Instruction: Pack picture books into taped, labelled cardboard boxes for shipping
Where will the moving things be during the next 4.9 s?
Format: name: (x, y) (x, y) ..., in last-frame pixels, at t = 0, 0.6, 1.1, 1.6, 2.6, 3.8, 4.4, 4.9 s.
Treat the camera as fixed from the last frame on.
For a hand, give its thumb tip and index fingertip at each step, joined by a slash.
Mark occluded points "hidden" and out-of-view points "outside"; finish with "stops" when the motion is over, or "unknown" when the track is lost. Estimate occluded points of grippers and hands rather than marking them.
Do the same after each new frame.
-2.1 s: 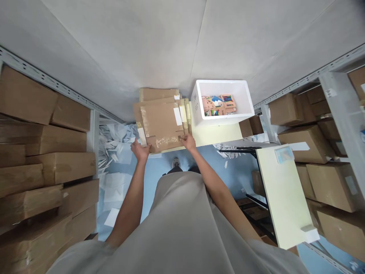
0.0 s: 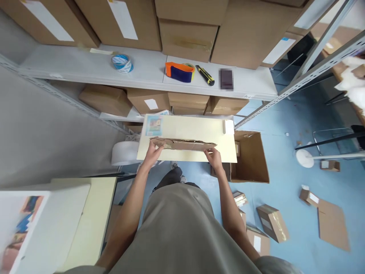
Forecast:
small brown cardboard box: (184, 145) (184, 126) (181, 123) (179, 126) (181, 128) (181, 128) (179, 121) (179, 121)
orange and blue tape dispenser: (180, 72) (180, 72) (180, 72) (180, 72) (180, 72) (180, 72) (178, 72) (178, 81)
left hand: (165, 145)/(161, 139) (167, 130)/(170, 124) (165, 123)/(168, 118) (164, 124)/(166, 121) (171, 129)/(172, 124) (171, 130)/(172, 128) (170, 84)/(174, 83) (166, 95)/(167, 93)
right hand: (203, 149)/(206, 152) (193, 136)/(196, 135) (192, 135)/(193, 134) (197, 129)/(196, 130) (198, 130)/(199, 123) (195, 132)/(195, 132) (182, 80)/(183, 71) (172, 83)/(177, 84)

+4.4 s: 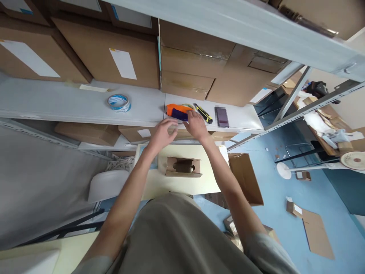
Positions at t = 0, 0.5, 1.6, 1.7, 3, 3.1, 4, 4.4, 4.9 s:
orange and blue tape dispenser: (179, 112) (179, 122) (180, 167) (180, 168) (176, 163) (176, 163) (175, 161) (174, 161) (205, 166)
left hand: (175, 131)/(179, 129) (172, 141)/(172, 138) (169, 159)/(169, 160) (170, 161)/(169, 163) (165, 164)/(164, 169) (166, 164)/(165, 169) (173, 172)/(173, 159) (173, 169)/(172, 161) (173, 172)/(173, 167)
right hand: (185, 123)/(185, 114) (177, 130)/(181, 127) (181, 174)/(186, 170) (182, 175)/(187, 170) (173, 164)/(187, 166) (172, 164)/(186, 166) (168, 162)/(180, 160) (168, 163)/(179, 161) (202, 168)/(215, 170)

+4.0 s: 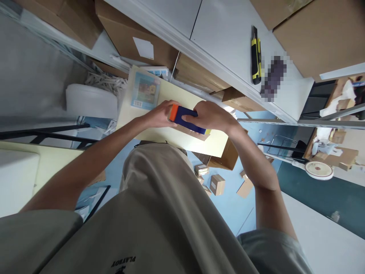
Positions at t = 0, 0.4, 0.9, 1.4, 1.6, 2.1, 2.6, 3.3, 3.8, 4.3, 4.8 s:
small brown cardboard box: (187, 129) (186, 130) (188, 128) (195, 131) (193, 131) (193, 130) (222, 142) (191, 128) (186, 126) (207, 118) (195, 124)
orange and blue tape dispenser: (187, 119) (186, 119) (221, 141) (231, 147) (224, 145) (212, 141) (259, 65) (233, 35) stops
left hand: (177, 128)/(181, 113) (177, 124)/(179, 114) (177, 128)/(177, 121) (177, 128)/(177, 119) (176, 128)/(176, 119) (177, 129)/(179, 121) (244, 102)/(266, 82) (179, 112)/(174, 107) (179, 121)/(170, 127) (190, 131)/(187, 121) unknown
right hand: (180, 118)/(194, 121) (178, 119)/(193, 122) (219, 143)/(228, 148) (227, 149)/(231, 151) (220, 147)/(224, 150) (212, 144)/(212, 146) (251, 91)/(250, 83) (215, 123)/(218, 119) (204, 132)/(198, 136) (221, 139)/(220, 129) (211, 135)/(207, 132)

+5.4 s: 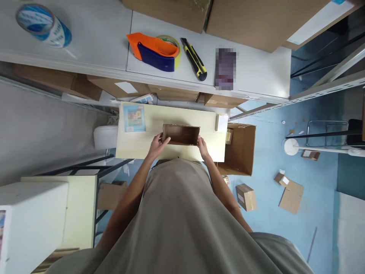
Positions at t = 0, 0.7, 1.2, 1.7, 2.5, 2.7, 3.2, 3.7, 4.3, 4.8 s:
picture book in plastic sleeve: (134, 118) (134, 118) (130, 116) (128, 121) (182, 125) (185, 118) (176, 132) (173, 135) (180, 135) (180, 135)
left hand: (167, 136)/(166, 134) (146, 125)/(136, 118) (138, 124)/(135, 118) (121, 135)/(124, 131) (178, 138)/(175, 129) (169, 134)/(170, 129) (166, 140)/(166, 130) (167, 142)/(166, 131) (174, 144)/(172, 135) (170, 138)/(169, 131)
right hand: (200, 135)/(194, 137) (195, 134)/(198, 132) (181, 136)/(185, 133) (139, 135)/(146, 121) (199, 129)/(193, 120) (201, 123)/(195, 114) (189, 132)/(181, 130) (182, 134)/(179, 132) (193, 145)/(192, 136) (198, 143)/(201, 128)

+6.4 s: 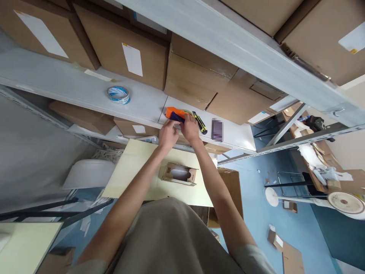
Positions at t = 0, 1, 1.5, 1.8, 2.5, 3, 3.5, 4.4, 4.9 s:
small brown cardboard box: (180, 174) (180, 174) (180, 174) (180, 174) (180, 174) (180, 174) (179, 174) (179, 181) (181, 178)
orange and blue tape dispenser: (177, 115) (179, 170) (169, 187) (170, 188) (190, 177) (187, 174) (184, 173) (184, 172) (189, 170)
left hand: (175, 130)/(180, 125) (170, 181)/(170, 178) (166, 171)/(167, 174) (166, 175)/(166, 177) (159, 168)/(157, 170) (164, 168)/(163, 171) (166, 170)/(162, 166) (173, 178)/(174, 167) (171, 178)/(171, 168)
right hand: (183, 124)/(183, 117) (174, 176)/(174, 173) (166, 194)/(171, 190) (168, 196)/(174, 193) (184, 177)/(197, 182) (180, 174)/(194, 178) (175, 174)/(189, 177) (173, 172)/(185, 169) (180, 169)/(194, 168)

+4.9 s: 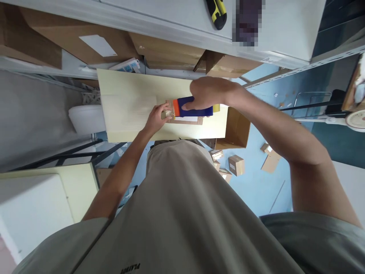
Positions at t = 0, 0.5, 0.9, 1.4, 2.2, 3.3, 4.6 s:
small brown cardboard box: (184, 116) (185, 113) (185, 113) (185, 113) (205, 117) (196, 111) (216, 105)
orange and blue tape dispenser: (193, 107) (237, 112) (221, 114) (212, 117) outside outside outside
left hand: (171, 118)/(169, 107) (173, 119)/(170, 107) (174, 119)/(170, 107) (172, 113)/(169, 108) (191, 49)/outside (175, 111)/(171, 119) (195, 112)/(194, 104)
right hand: (179, 108)/(200, 105) (234, 112)/(243, 111) (220, 117)/(226, 115) (210, 120)/(212, 121) (195, 33)/(191, 5) (204, 112)/(202, 114) (227, 102)/(224, 95)

